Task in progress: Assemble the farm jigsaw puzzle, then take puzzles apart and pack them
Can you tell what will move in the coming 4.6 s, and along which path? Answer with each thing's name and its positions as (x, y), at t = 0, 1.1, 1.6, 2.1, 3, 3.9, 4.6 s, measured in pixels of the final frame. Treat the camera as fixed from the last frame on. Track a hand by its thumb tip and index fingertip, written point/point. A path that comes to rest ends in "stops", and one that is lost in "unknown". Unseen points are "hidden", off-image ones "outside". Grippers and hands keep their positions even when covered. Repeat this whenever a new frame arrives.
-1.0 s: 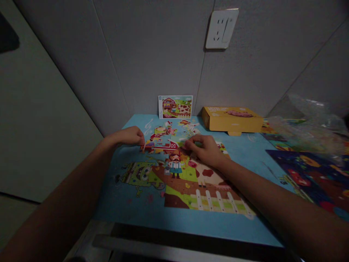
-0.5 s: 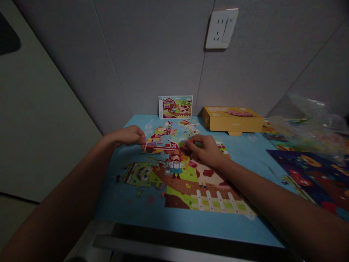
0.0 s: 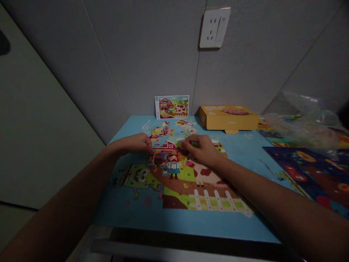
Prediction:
dark red puzzle piece with purple and orange patch: (158, 156) (162, 156) (162, 157) (147, 147) (148, 138) hidden hidden
left hand: (156, 155)/(147, 157) (161, 166)/(162, 156) (162, 166)/(162, 161) (152, 158)/(151, 151) (154, 144)/(151, 136) (157, 139)/(160, 133) (158, 135)/(148, 132)

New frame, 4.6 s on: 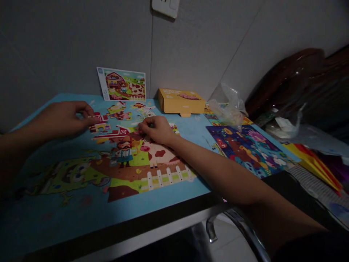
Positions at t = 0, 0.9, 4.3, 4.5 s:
red puzzle piece with white barn window: (97, 121) (99, 145) (81, 114) (94, 121)
left hand: (104, 119)/(89, 117) (100, 144)/(91, 146) (95, 123)/(88, 114) (101, 129)/(100, 121)

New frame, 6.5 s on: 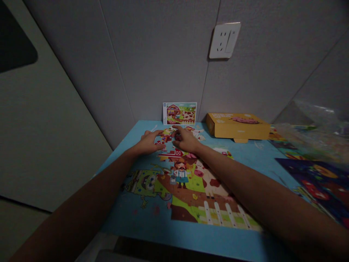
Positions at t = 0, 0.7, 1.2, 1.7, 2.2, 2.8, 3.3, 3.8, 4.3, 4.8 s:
dark red puzzle piece with purple and orange patch: hidden (144, 148) (144, 147) (140, 148) (139, 152) (140, 161) stops
red puzzle piece with white barn window: (160, 143) (156, 147) (156, 147) (156, 147) (156, 147) (155, 146) (160, 138) (167, 143) (168, 143) (160, 145)
right hand: (175, 142)/(172, 127) (174, 140)/(172, 130) (176, 138)/(174, 133) (178, 138)/(175, 134) (178, 138)/(175, 134) (178, 138)/(175, 134) (177, 135)/(174, 135) (171, 141)/(173, 144) (171, 141)/(176, 145) (165, 145)/(168, 149)

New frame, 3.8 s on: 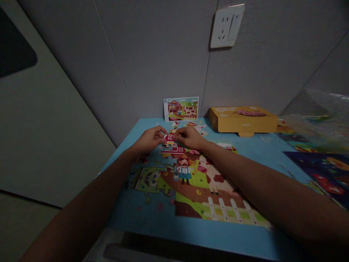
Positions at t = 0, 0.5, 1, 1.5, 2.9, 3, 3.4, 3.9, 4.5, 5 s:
dark red puzzle piece with purple and orange patch: (143, 159) (143, 159) (143, 159) (143, 159) (143, 159) (143, 159) (144, 156) (166, 156) (169, 158) (172, 159)
red puzzle piece with white barn window: (169, 140) (170, 140) (162, 142) (161, 145) (154, 142) stops
left hand: (165, 140)/(167, 136) (167, 134)/(171, 135) (162, 139)/(160, 141) (160, 144)/(158, 144) (152, 141)/(148, 137) (150, 151)/(145, 142) (146, 164)/(143, 152) (166, 162)/(163, 153) (173, 163)/(167, 158) (171, 166)/(164, 160)
right hand: (173, 138)/(176, 141) (173, 137)/(179, 141) (167, 142)/(170, 146) (166, 144)/(170, 147) (168, 143)/(175, 148) stops

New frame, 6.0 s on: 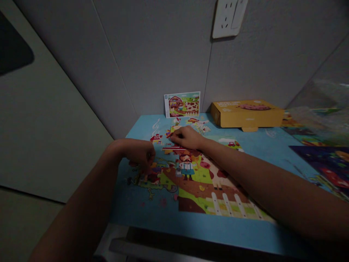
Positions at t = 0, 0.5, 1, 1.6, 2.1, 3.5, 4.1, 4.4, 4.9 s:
dark red puzzle piece with purple and orange patch: (152, 176) (151, 175) (155, 153) (163, 132) (167, 135) stops
pink pig puzzle piece: hidden hidden hidden (185, 131) (185, 131) (188, 116) (170, 163) (171, 147) (195, 131)
left hand: (152, 177)/(146, 170) (154, 173)/(149, 164) (157, 150)/(158, 149) (159, 128)/(159, 128) (171, 138)/(168, 132) (170, 129)/(169, 124) (169, 157)/(159, 162) (173, 141)/(164, 150) (168, 140)/(167, 131)
right hand: (171, 138)/(176, 144) (171, 138)/(176, 143) (171, 138)/(176, 144) (205, 106)/(202, 111) (186, 133)/(187, 126) (192, 113)/(192, 110) (176, 156)/(184, 162) (182, 142)/(184, 146) (198, 128)/(200, 124)

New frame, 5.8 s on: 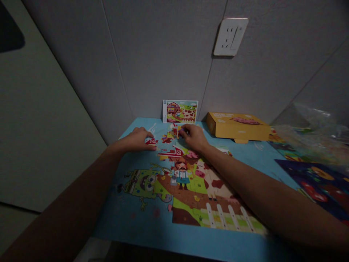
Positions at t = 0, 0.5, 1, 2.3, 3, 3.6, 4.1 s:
red puzzle piece with white barn window: (151, 142) (155, 140) (167, 143) (163, 139) (162, 139) (163, 139) (164, 142)
red and green barn edge puzzle piece: (175, 132) (179, 134) (182, 144) (183, 147) (183, 145) (185, 145) (175, 145)
left hand: (156, 148)/(154, 138) (159, 139)/(157, 135) (171, 140)/(167, 137) (164, 135)/(165, 134) (160, 137)/(165, 134) (161, 137)/(163, 135) (167, 136)/(168, 133)
right hand: (181, 132)/(180, 131) (184, 135)/(183, 137) (190, 142)/(188, 142) (193, 147)/(187, 141) (193, 146)/(189, 141) (193, 146)/(192, 144) (186, 147)/(185, 142)

